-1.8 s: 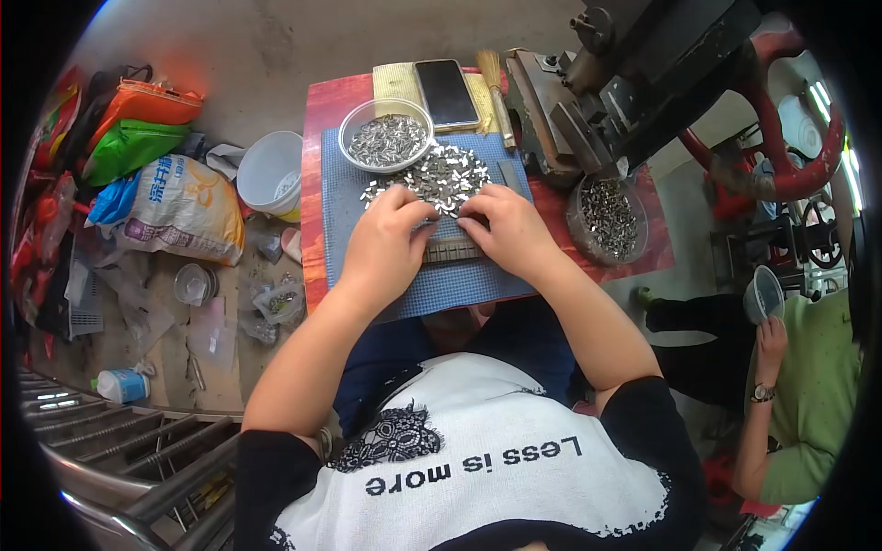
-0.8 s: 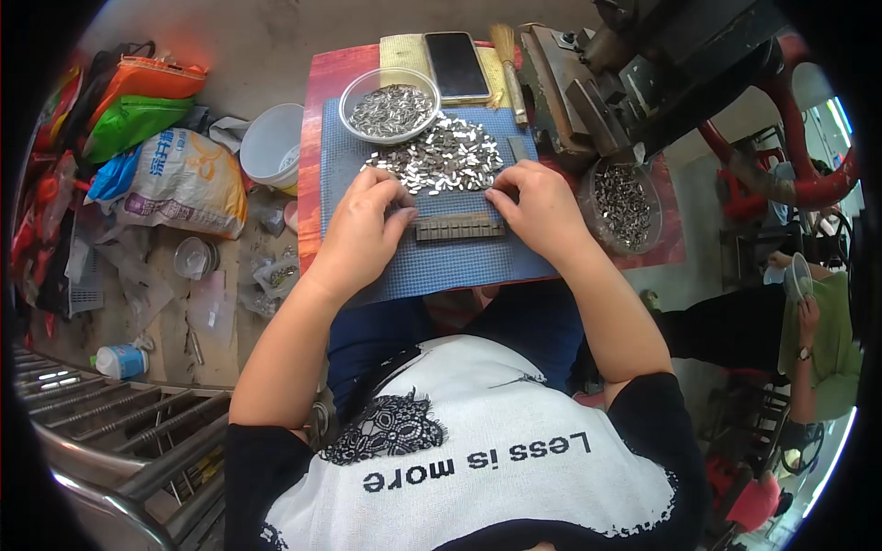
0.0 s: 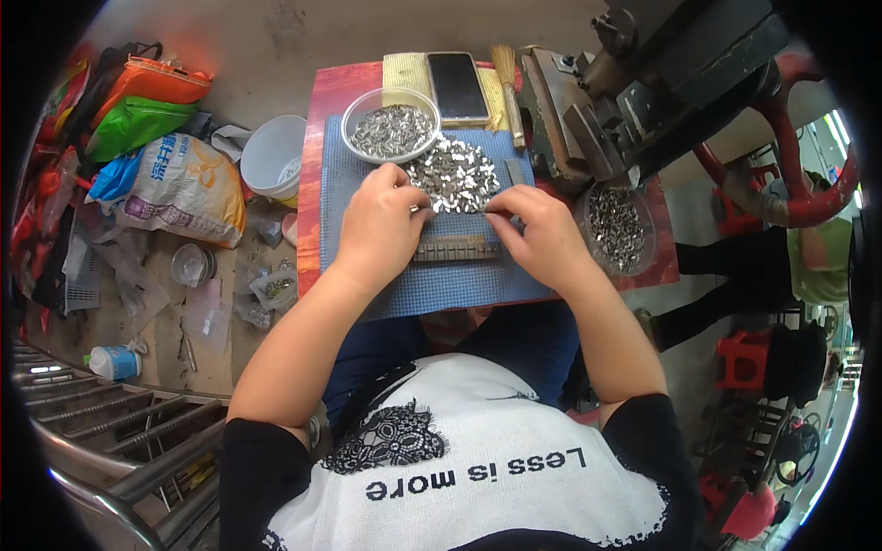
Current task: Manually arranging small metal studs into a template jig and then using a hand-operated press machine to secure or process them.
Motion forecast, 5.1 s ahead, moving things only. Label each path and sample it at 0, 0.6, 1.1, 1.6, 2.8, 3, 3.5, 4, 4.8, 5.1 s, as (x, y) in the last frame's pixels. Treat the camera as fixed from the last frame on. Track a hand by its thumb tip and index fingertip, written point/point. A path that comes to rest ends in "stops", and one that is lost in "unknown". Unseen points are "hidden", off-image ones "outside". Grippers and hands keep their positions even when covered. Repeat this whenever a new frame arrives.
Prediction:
slotted metal template jig: (455, 248) (455, 248) (455, 248) (455, 248) (455, 248) (455, 248) (455, 248) (455, 248) (434, 251) (435, 252)
left hand: (425, 214)/(422, 207) (410, 235)/(407, 229) (421, 250)/(421, 238) (447, 204)/(447, 195) (411, 228)/(418, 218) (415, 227)/(419, 217) (436, 252)/(433, 244) (410, 238)/(414, 226) (423, 261)/(416, 244) (423, 260)/(415, 243)
right hand: (490, 222)/(490, 213) (467, 221)/(468, 212) (482, 251)/(483, 237) (494, 224)/(492, 214) (464, 247)/(466, 240) (452, 212)/(457, 206) (459, 211)/(464, 201) (458, 249)/(459, 238) (469, 253)/(468, 242) (473, 256)/(469, 244)

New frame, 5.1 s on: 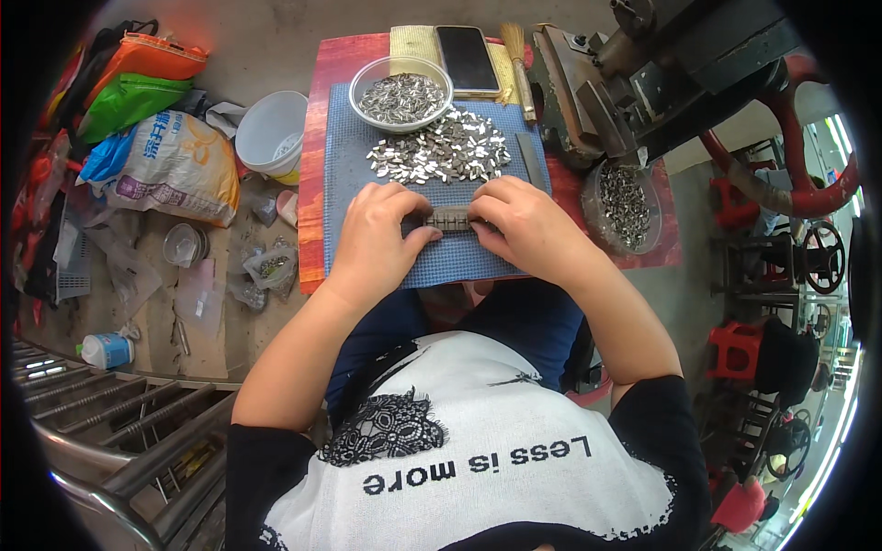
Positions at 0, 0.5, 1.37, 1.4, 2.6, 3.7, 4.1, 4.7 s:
left hand: (430, 232)/(423, 215) (432, 233)/(425, 215) (382, 120)/(373, 94) (382, 117)/(373, 93) (417, 102)/(418, 93) (409, 89)/(413, 78) (407, 90)/(407, 86) (416, 84)/(404, 78)
right hand: (482, 229)/(479, 216) (482, 229)/(483, 216) (494, 200)/(503, 198) (493, 200)/(502, 198) (407, 89)/(420, 92) (399, 68)/(410, 76) stops

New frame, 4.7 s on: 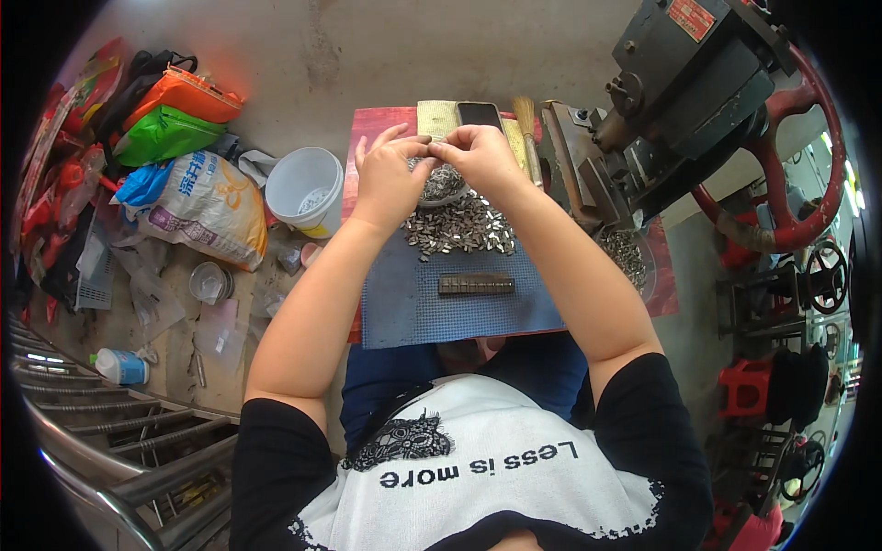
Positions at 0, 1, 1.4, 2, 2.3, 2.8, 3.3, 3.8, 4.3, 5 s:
slotted metal template jig: (477, 284) (477, 284) (449, 280) (450, 281) (449, 280) (454, 282) (469, 281) (472, 281) stops
left hand: (442, 162)/(431, 155) (419, 208)/(410, 192) (449, 293)/(433, 279) stops
right hand: (429, 149)/(435, 154) (451, 219)/(455, 220) (451, 274)/(458, 263) (453, 274)/(459, 265) (455, 277)/(462, 266) (468, 278)/(472, 265) (491, 277)/(495, 267) (500, 276)/(505, 267) (489, 277)/(495, 268) (496, 217)/(500, 215)

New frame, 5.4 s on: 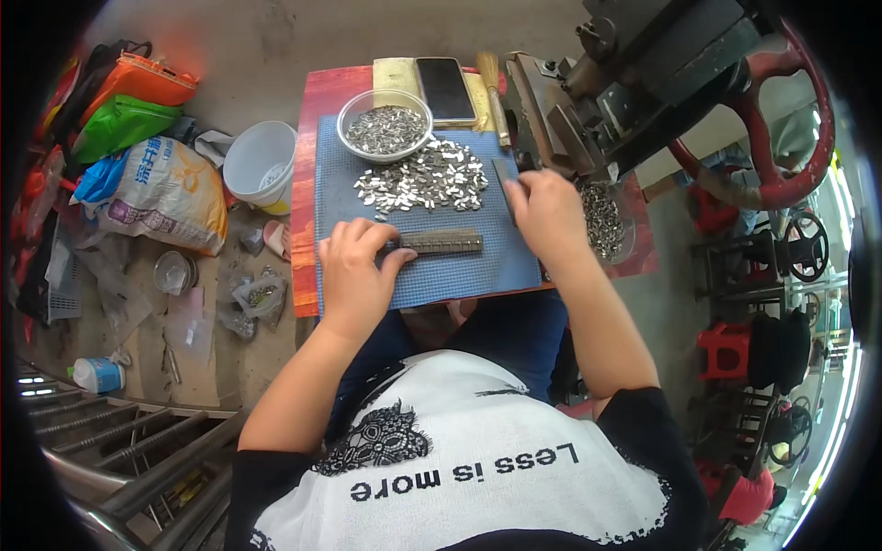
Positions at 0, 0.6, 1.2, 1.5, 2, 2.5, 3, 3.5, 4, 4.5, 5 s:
slotted metal template jig: (438, 242) (431, 241) (438, 244) (578, 131) (569, 135) (573, 140) (573, 138) (555, 109) (559, 124) (568, 136) (578, 136)
flat gray metal cover strip: (504, 186) (429, 238) (453, 237) (604, 122) (593, 126) (598, 133) (596, 133) (571, 103) (575, 118) (584, 131) (593, 132)
red press handwheel: (751, 118) (751, 118) (751, 118) (751, 118) (751, 118) (751, 118) (757, 101) (752, 97) (752, 105) (752, 122) (752, 122)
left hand: (409, 254)/(394, 242) (399, 241)/(395, 238) (413, 249)/(407, 226) (565, 186)/(530, 89) (583, 176)/(545, 86) (584, 178)/(545, 83) (587, 179)/(539, 78) (577, 141)/(528, 51) (579, 163)/(527, 65) (585, 180)/(530, 75) (590, 181)/(557, 71)
right hand: (505, 184)/(515, 179) (463, 247)/(456, 229) (470, 257)/(471, 237) (587, 144)/(599, 138) (598, 134)/(598, 128) (588, 126)/(583, 135) (733, 171)/(753, 188) (800, 150)/(806, 154) (759, 175)/(770, 178) (702, 166)/(714, 173) (608, 144)/(608, 132)

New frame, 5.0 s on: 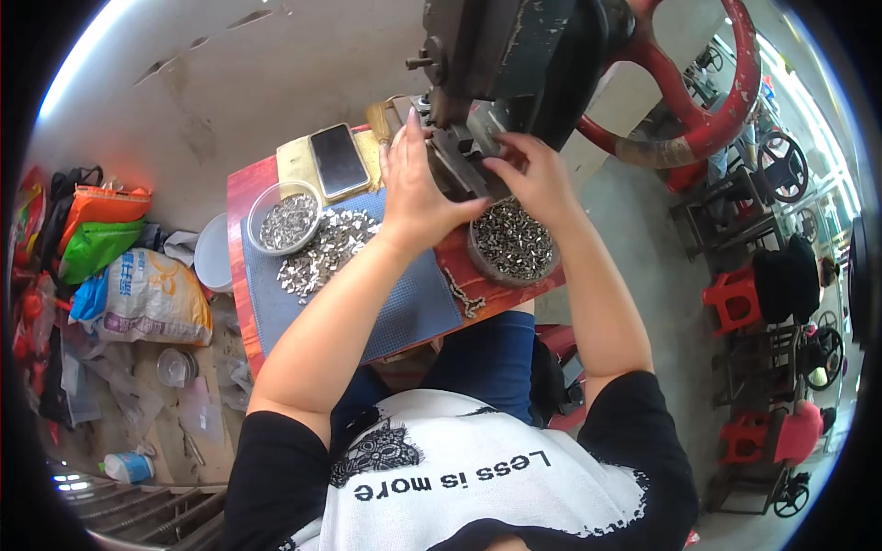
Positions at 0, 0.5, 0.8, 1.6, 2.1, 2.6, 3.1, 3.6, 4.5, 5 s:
slotted metal template jig: (460, 165) (520, 199) (535, 209) (338, 318) stops
flat gray metal cover strip: (460, 161) (467, 221) (415, 252) (338, 263) stops
left hand: (485, 206)/(413, 112) (475, 261)/(436, 165) (422, 273)/(395, 211) (327, 327)/(317, 313) (325, 287)/(324, 277) (334, 280)/(329, 270) (317, 307)/(315, 300) (320, 324)/(319, 316) (324, 306)/(321, 297) (327, 324)/(327, 315)
right hand: (495, 161)/(495, 147) (524, 216)/(533, 204) (545, 195)/(523, 204) (356, 275)/(351, 265) (354, 277)/(350, 270) (393, 301)/(388, 291) (380, 280)/(378, 269) (384, 281)/(378, 267) (352, 277)/(353, 268) (372, 282)/(376, 270)

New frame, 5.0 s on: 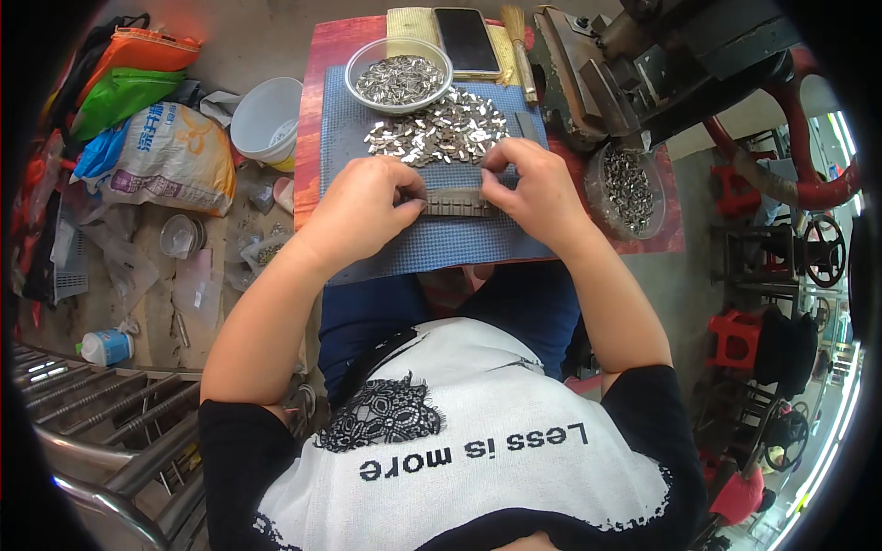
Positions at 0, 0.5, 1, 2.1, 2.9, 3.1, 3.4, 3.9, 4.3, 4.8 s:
left hand: (416, 209)/(416, 198) (419, 167)/(416, 157) (428, 207)/(426, 193) (421, 198)/(415, 182) (385, 178)/(382, 169) (393, 176)/(390, 166) (426, 169)/(425, 158) (394, 92)/(406, 57) (407, 84)/(408, 72) (409, 77)/(414, 65)
right hand: (484, 177)/(493, 166) (484, 193)/(480, 180) (479, 205)/(473, 195) (466, 191)/(466, 180) (458, 212)/(454, 201) (464, 211)/(459, 196) (486, 219)/(484, 192) (487, 214)/(488, 186) (476, 114)/(477, 102) (401, 62)/(416, 69)

